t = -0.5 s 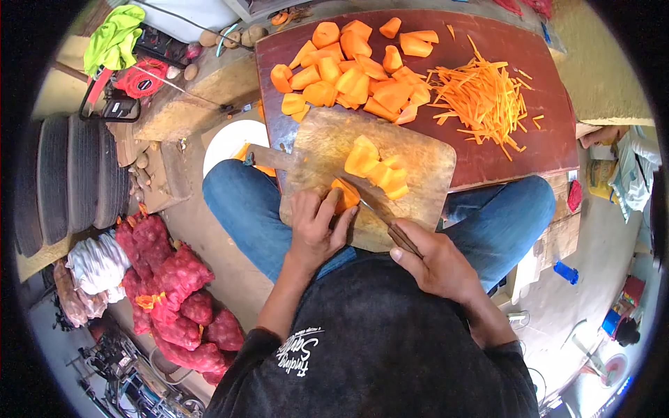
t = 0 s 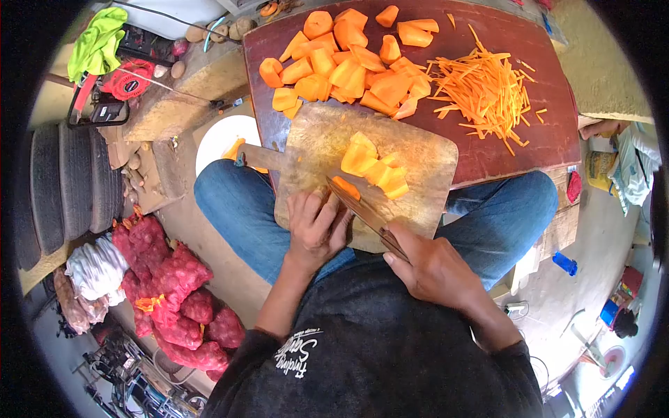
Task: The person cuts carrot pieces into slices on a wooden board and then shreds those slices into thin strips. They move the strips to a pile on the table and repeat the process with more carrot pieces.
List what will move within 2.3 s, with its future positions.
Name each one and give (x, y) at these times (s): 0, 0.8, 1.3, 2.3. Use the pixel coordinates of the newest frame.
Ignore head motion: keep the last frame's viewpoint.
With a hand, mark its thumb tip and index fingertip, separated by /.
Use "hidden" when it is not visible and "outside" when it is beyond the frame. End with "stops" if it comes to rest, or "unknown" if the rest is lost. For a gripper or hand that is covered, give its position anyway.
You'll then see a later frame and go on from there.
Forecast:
patterned cleaver knife: (366, 214) (396, 194) (392, 220) (386, 216)
thin carrot slice: (347, 188) (357, 164) (364, 149) (356, 161)
left hand: (348, 213)/(341, 193) (337, 180)/(327, 163) (371, 158)/(365, 124) (347, 215)/(340, 175)
right hand: (388, 260)/(390, 231) (417, 241)/(421, 206) (411, 250)/(401, 225) (408, 264)/(406, 240)

